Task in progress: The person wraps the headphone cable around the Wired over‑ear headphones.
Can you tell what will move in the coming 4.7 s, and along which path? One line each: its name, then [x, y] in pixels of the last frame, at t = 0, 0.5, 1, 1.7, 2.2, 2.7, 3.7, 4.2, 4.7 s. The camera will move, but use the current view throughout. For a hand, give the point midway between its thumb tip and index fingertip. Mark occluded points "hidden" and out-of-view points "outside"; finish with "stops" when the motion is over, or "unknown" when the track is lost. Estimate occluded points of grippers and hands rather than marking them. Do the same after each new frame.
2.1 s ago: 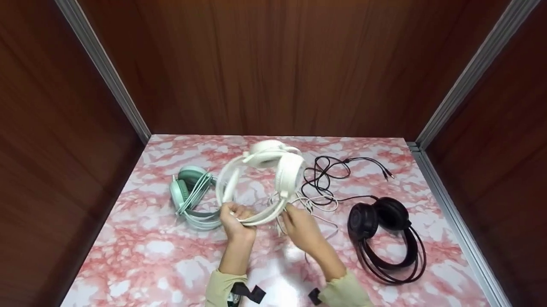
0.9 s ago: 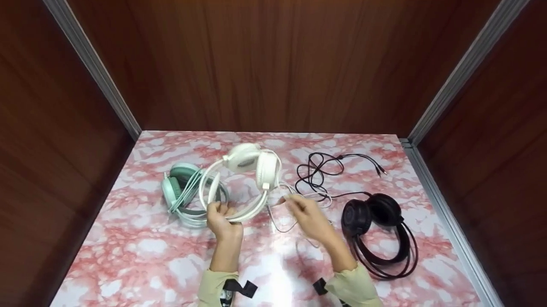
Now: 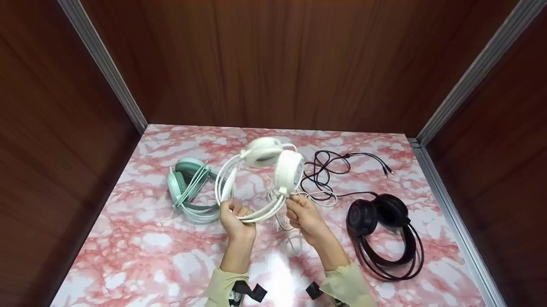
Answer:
white wired over-ear headphones: [263, 177] [250, 173] [241, 180] [282, 200] [288, 216] [266, 180] [187, 164] [196, 171] [257, 188]
left hand: [238, 202] [230, 198] [225, 194] [255, 194] [248, 199] [231, 192] [165, 183] [179, 184] [230, 181]
right hand: [290, 200] [292, 201] [283, 222] [302, 172] [311, 162] unknown

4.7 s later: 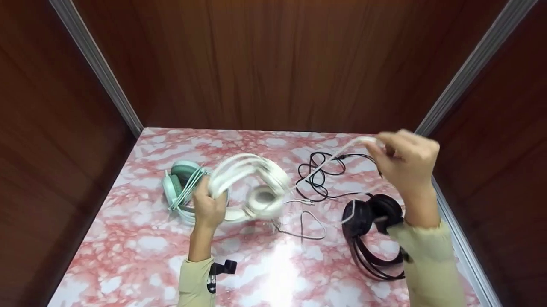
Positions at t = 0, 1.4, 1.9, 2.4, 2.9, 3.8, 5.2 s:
white wired over-ear headphones: [251, 189] [255, 164] [235, 160] [216, 169] [224, 176] [276, 202] [271, 180]
left hand: [225, 183] [217, 179] [202, 179] [189, 176] [202, 181] [251, 188] [233, 188]
right hand: [373, 140] [295, 194] [308, 215] [338, 216] [349, 199] [343, 157] [294, 194]

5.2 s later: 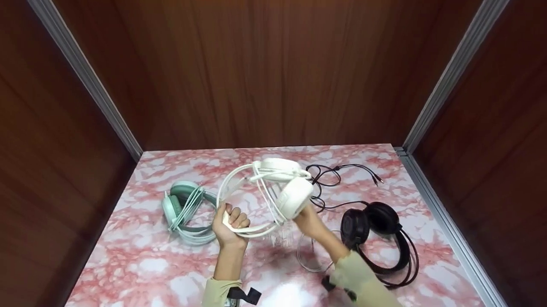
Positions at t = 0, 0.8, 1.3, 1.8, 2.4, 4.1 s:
white wired over-ear headphones: [267, 194] [244, 187] [211, 186] [212, 196] [248, 210] [262, 201]
left hand: [230, 204] [211, 204] [185, 196] [187, 195] [229, 204] [216, 211]
right hand: [290, 206] [292, 240] [315, 232] [340, 215] [337, 178] unknown

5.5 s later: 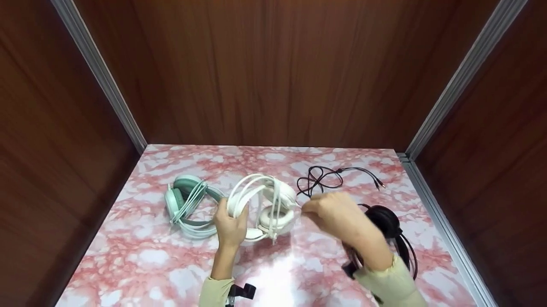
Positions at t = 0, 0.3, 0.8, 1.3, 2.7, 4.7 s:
white wired over-ear headphones: [264, 208] [281, 227] [289, 238] [285, 239] [267, 192] [251, 179]
left hand: [248, 201] [261, 211] [263, 216] [255, 216] [247, 191] [263, 215]
right hand: [308, 212] [310, 200] [310, 202] [304, 203] [318, 222] [313, 245]

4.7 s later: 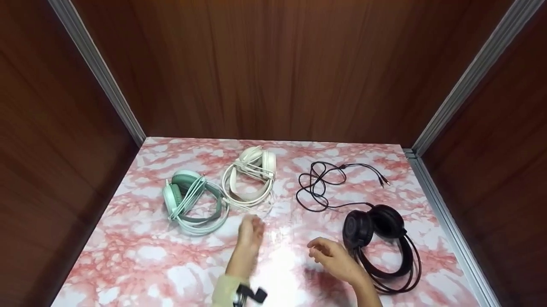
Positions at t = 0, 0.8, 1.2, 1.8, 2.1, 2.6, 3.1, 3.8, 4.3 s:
black wired over-ear headphones: [380, 241] [380, 241] [377, 235] [360, 227] [348, 217] [316, 234] [302, 228] [278, 208] [286, 203]
left hand: [263, 213] [277, 234] [285, 229] [282, 231] [294, 228] [316, 231] [271, 211] [241, 208] [256, 213]
right hand: [313, 246] [366, 259] [358, 254] [344, 249] [358, 218] [321, 224] [346, 203] [329, 225] [322, 200]

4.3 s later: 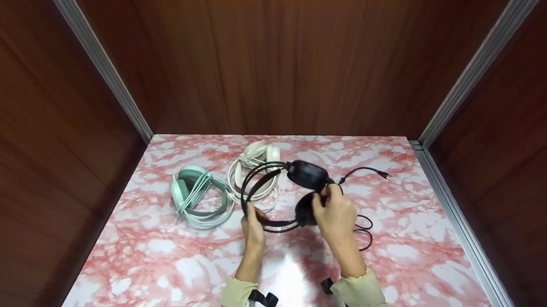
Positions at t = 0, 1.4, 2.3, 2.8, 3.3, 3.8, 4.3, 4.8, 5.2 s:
black wired over-ear headphones: [289, 195] [283, 194] [262, 193] [264, 188] [282, 207] [272, 252] [272, 209] [257, 177] [250, 171]
left hand: [260, 206] [254, 212] [231, 204] [229, 195] [241, 198] [259, 216] [248, 188] [223, 178] [216, 182]
right hand: [325, 192] [288, 220] [331, 221] [328, 191] [324, 164] [342, 131] [368, 101] [358, 195] [335, 232]

